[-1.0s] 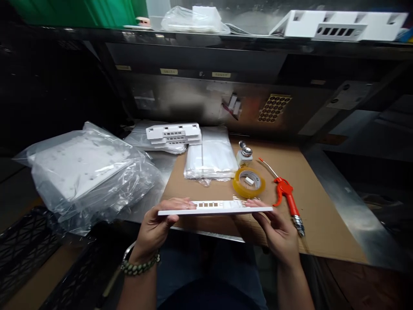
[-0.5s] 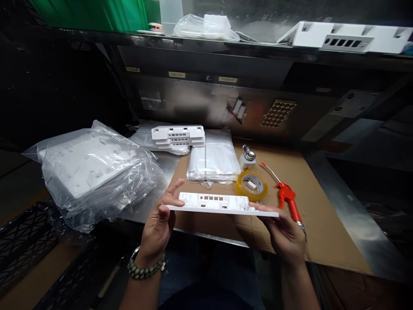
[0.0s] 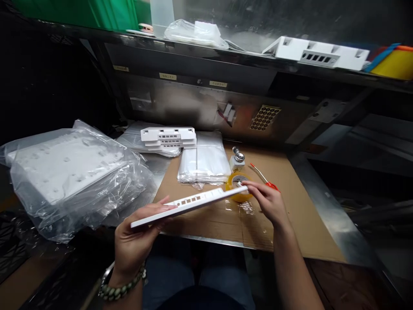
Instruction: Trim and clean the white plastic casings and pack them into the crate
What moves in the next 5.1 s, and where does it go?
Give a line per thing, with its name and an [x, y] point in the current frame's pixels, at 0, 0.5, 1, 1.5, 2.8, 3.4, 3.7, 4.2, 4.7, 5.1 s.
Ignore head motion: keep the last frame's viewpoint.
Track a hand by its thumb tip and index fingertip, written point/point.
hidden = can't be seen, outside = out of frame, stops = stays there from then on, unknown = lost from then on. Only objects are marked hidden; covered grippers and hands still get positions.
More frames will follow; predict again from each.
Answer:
white plastic casing: [190, 205] [176, 194] [174, 194] [175, 193] [172, 190] [179, 193] [182, 191] [184, 195] [199, 196] [208, 189]
small white wipe: [245, 169] [247, 156] [241, 156] [241, 155] [228, 170] [192, 194] [191, 195] [235, 165] [253, 169] [270, 183]
left hand: [169, 216]/[165, 215] [163, 211]/[155, 207] [161, 211]/[153, 206] [162, 211]/[154, 206] [169, 211]/[166, 208] [175, 213]/[176, 213] [177, 212]/[178, 212] [178, 211]/[175, 213] [179, 214]/[173, 218] [164, 181]/[188, 177]
right hand: [247, 187]/[240, 184] [248, 158]/[245, 157] [236, 159]/[241, 156] [237, 158]/[241, 154] [228, 172]/[228, 170] [192, 203]/[187, 201] [193, 202]/[188, 201] [236, 166]/[236, 166] [258, 164]/[251, 170] [276, 180]/[270, 177]

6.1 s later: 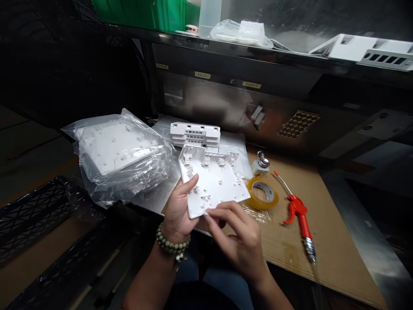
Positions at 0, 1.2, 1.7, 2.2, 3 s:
white plastic casing: [213, 182] [189, 188] hidden hidden [215, 206]
small white wipe: [206, 213] [271, 197] [296, 177] [288, 177] [235, 172]
left hand: [200, 174]/[205, 165] [158, 186]/[175, 184] unknown
right hand: [212, 218]/[207, 214] [268, 200]/[266, 198] [284, 182]/[282, 179] [282, 183]/[280, 181] [232, 180]/[232, 174]

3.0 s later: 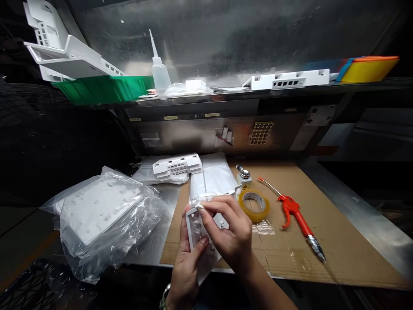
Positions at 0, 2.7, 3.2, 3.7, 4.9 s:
white plastic casing: [205, 239] hidden hidden hidden [267, 216]
small white wipe: [199, 207] [252, 208] [252, 208] [252, 208] hidden
red air blow gun: [292, 210] outside [293, 264] [298, 209] [298, 209]
right hand: [205, 212]/[200, 207] outside [290, 273]/[269, 269] [291, 215]/[283, 208] [298, 227]/[280, 221]

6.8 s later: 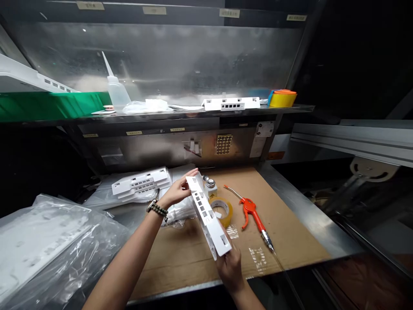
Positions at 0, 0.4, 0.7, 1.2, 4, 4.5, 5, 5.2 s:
white plastic casing: [208, 215] [207, 221] [215, 220] [207, 222] [278, 198] stops
white plastic casing: hidden hidden hidden hidden outside [180, 241] [157, 249] [169, 247]
clear plastic bag: [183, 200] [187, 194] [186, 193] [184, 201] [288, 204] stops
left hand: [193, 190]/[200, 175] [180, 188]/[194, 172] [173, 194]/[184, 190] [190, 195]/[198, 175] unknown
right hand: [220, 245]/[217, 225] [216, 245]/[211, 233] [224, 238]/[220, 231] [222, 254]/[220, 233] unknown

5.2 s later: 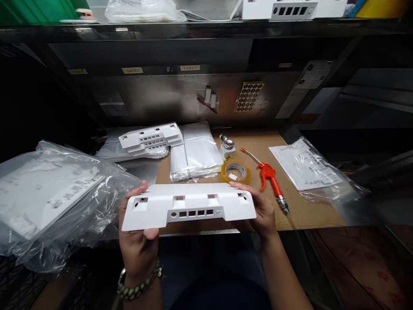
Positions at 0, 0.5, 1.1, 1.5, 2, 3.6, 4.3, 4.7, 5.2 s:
white plastic casing: [189, 206] [202, 201] [207, 189] [203, 194] [200, 209] hidden [173, 190] [170, 189] [163, 200]
small white wipe: [233, 177] [233, 177] [233, 177] [233, 177] [233, 177] [232, 173] [155, 239] [181, 214] [220, 191]
left hand: [154, 225]/[142, 190] [193, 250]/[154, 206] [142, 205]/[164, 191] [140, 205]/[158, 194] [173, 218]/[172, 211] unknown
right hand: [239, 199]/[237, 185] [257, 180]/[235, 184] [259, 195]/[245, 182] [260, 200]/[246, 186] [252, 203]/[248, 183] [235, 176]/[235, 177] [165, 238]/[153, 239] [192, 215]/[185, 213] [225, 196]/[219, 192]

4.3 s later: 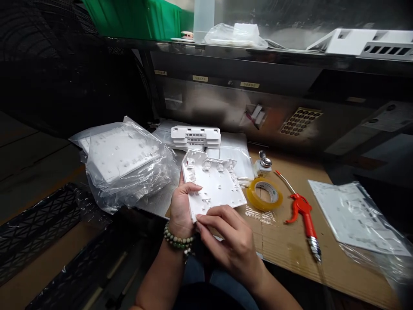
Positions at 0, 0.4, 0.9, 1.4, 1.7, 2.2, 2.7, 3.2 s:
white plastic casing: [213, 185] [209, 183] [198, 191] [197, 199] [201, 211] [212, 211] [221, 215] [215, 221]
small white wipe: [196, 220] [217, 209] [255, 203] [271, 191] [265, 173] [281, 174] [272, 172] [219, 176]
left hand: [203, 186]/[194, 159] [189, 187]/[193, 164] [168, 187]/[174, 168] [162, 195]/[178, 166] [164, 211]/[180, 177] [176, 216]/[189, 181] [198, 227]/[200, 181] [210, 234]/[204, 183]
right hand: [203, 224]/[196, 219] [227, 214]/[222, 209] [259, 210]/[255, 203] [275, 194]/[271, 190] [271, 178]/[267, 172] [284, 181]/[284, 175] [275, 179]/[276, 173] [229, 185]/[225, 176]

